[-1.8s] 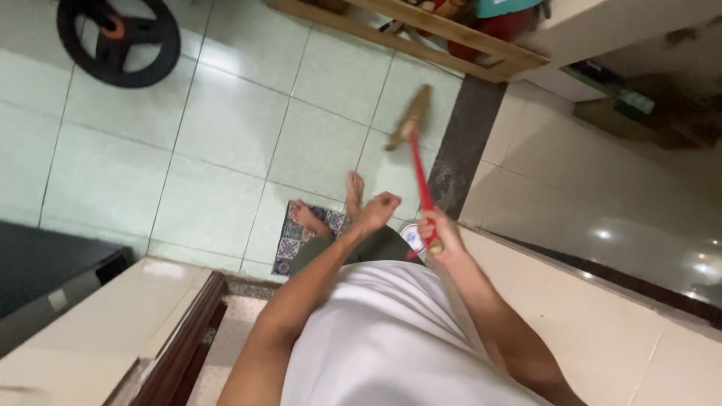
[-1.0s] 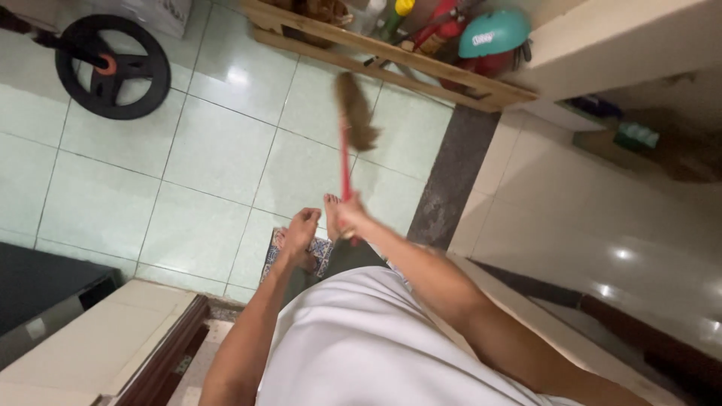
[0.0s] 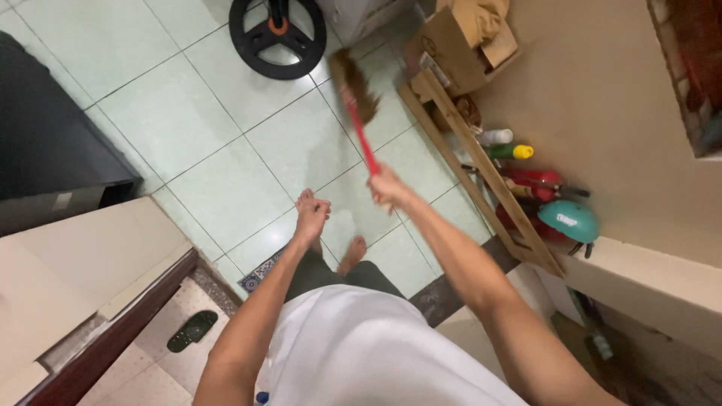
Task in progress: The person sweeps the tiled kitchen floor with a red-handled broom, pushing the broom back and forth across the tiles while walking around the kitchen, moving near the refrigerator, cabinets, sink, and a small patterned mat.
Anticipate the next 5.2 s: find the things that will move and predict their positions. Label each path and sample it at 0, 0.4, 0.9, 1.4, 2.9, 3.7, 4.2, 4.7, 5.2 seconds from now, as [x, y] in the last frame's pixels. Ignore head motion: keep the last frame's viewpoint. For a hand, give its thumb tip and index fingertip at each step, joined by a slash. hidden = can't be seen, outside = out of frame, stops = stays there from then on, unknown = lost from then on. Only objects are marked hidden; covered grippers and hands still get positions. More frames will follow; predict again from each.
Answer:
red-handled straw broom: [361, 133] [315, 142] [296, 163] [272, 117] [141, 108] [31, 65] [129, 151] outside [75, 45]
left hand: [325, 204]/[328, 206] [316, 189]/[320, 191] [293, 193]/[299, 195] [292, 187]/[297, 184] [247, 197]/[254, 192] [200, 200]/[209, 198] [186, 152]/[196, 149] [155, 113]/[164, 109] [145, 63]/[166, 66]
right hand: [372, 181]/[370, 171] [370, 216]/[371, 193] [317, 194]/[318, 185] [312, 180]/[311, 156] [229, 161]/[219, 134] [118, 80]/[116, 72] [166, 102]/[169, 108] [106, 7]/outside [132, 12]/[133, 18]

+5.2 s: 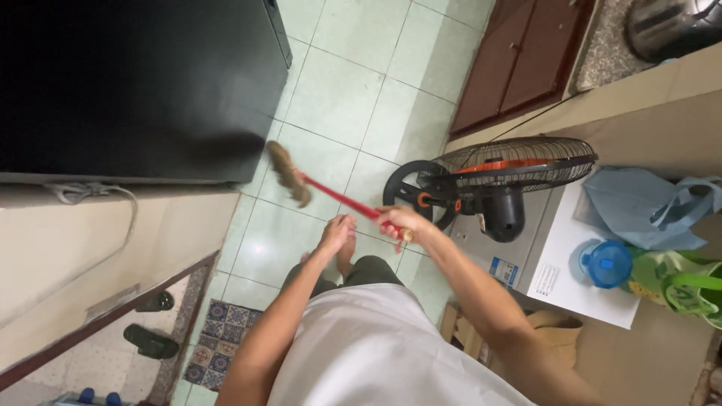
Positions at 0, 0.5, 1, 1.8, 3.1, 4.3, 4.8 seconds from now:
red-handled straw broom: [333, 194] [339, 149] [315, 174] [331, 191] [355, 38] outside outside
left hand: [348, 214]/[354, 219] [325, 217]/[330, 220] [303, 223]/[309, 225] [338, 215]/[343, 217] [337, 134]/[342, 141] outside/[378, 18] outside/[386, 2]
right hand: [379, 220]/[373, 209] [363, 216]/[367, 190] [353, 182]/[357, 182] [372, 212]/[369, 208] [365, 81]/[367, 86] outside outside

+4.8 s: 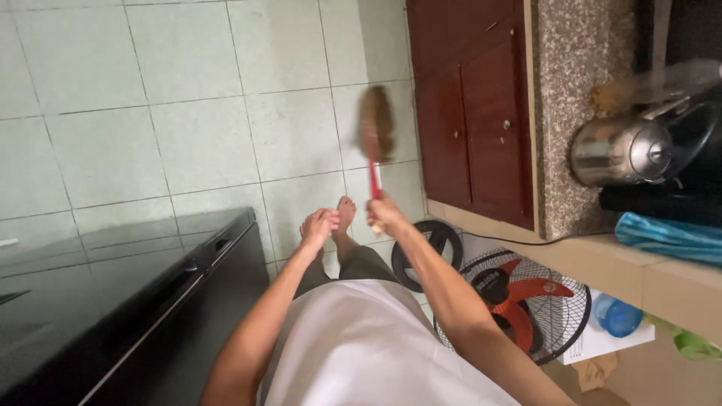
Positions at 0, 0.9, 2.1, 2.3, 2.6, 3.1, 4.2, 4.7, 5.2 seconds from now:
red-handled straw broom: [373, 161] [291, 172] [307, 124] [334, 130] [404, 178] [312, 75] outside [428, 93] [377, 33]
left hand: [328, 212]/[336, 214] [300, 216]/[311, 216] [322, 211]/[330, 212] [335, 202]/[343, 203] [373, 193]/[380, 196] [322, 135]/[327, 137] [339, 85]/[348, 93] [392, 128]/[395, 141] [355, 117]/[361, 130]
right hand: [368, 204]/[368, 194] [314, 207]/[309, 205] [335, 179]/[333, 170] [367, 198]/[359, 183] [395, 211]/[399, 210] [337, 123]/[344, 126] [391, 58]/[388, 57] [431, 135]/[431, 140] [375, 104]/[378, 107]

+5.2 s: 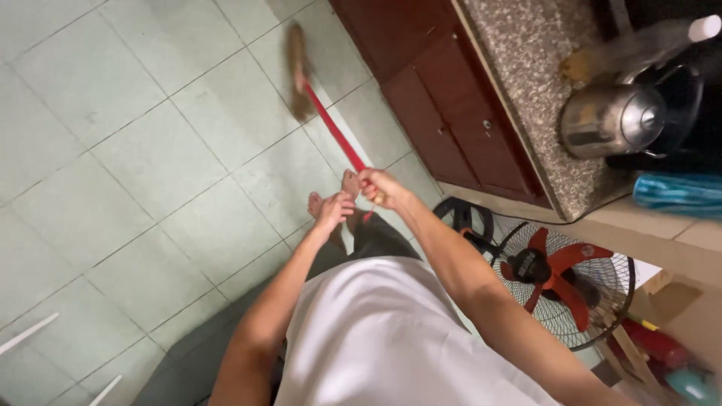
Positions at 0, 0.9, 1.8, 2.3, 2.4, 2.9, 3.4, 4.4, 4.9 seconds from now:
red-handled straw broom: [327, 118] [324, 43] outside [241, 32] [236, 10] outside outside outside outside
left hand: [342, 191]/[352, 195] [330, 112]/[347, 127] [341, 76]/[352, 77] [307, 74]/[317, 74] [307, 60]/[317, 58] [292, 15]/[304, 19] [220, 16]/[232, 20] outside outside
right hand: [355, 182]/[360, 182] [394, 118]/[389, 100] [407, 55]/[404, 50] [326, 65]/[317, 66] [328, 51]/[319, 50] [318, 1]/[322, 4] outside outside outside

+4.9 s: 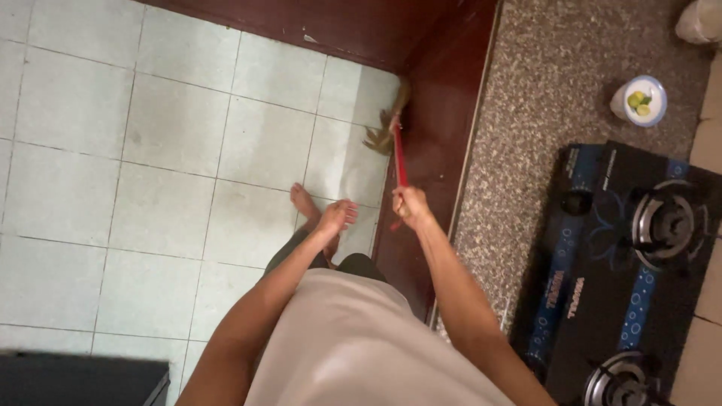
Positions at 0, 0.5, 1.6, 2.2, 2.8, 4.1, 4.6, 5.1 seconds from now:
red-handled straw broom: [399, 150] [323, 111] [170, 132] [255, 204] [220, 236] [275, 387] [163, 283] [205, 340]
left hand: [347, 202]/[357, 204] [312, 161]/[323, 162] [246, 170]/[255, 163] [276, 203]/[288, 192] [277, 231]/[282, 217] [292, 332]/[288, 318] [271, 325]/[270, 310] [254, 307]/[255, 291]
right hand: [391, 189]/[397, 193] [375, 168]/[373, 156] [262, 150]/[261, 150] [283, 159]/[284, 149] [275, 194]/[270, 194] [284, 335]/[284, 330] [189, 246]/[186, 241] [241, 294]/[239, 294]

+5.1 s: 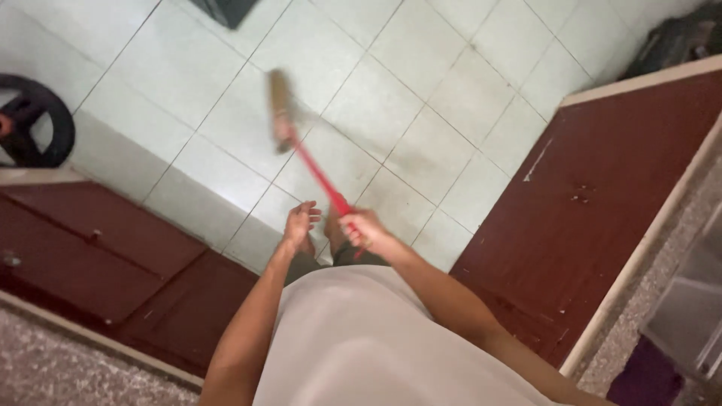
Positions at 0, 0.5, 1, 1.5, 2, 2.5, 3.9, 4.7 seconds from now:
red-handled straw broom: [312, 166] [376, 170] [341, 160] [350, 166] [398, 127] [329, 139] [337, 14] [329, 61]
left hand: [307, 202]/[316, 204] [318, 209]/[324, 211] [326, 200]/[330, 202] [333, 202]/[337, 208] [355, 172]/[359, 178] [346, 166]/[345, 172] [294, 108]/[307, 117] [338, 103]/[341, 113]
right hand: [343, 220]/[340, 215] [410, 211]/[411, 212] [370, 214]/[370, 210] [384, 203]/[394, 210] [399, 180]/[399, 176] [366, 175]/[374, 181] [364, 50]/[369, 52] [370, 104]/[371, 108]

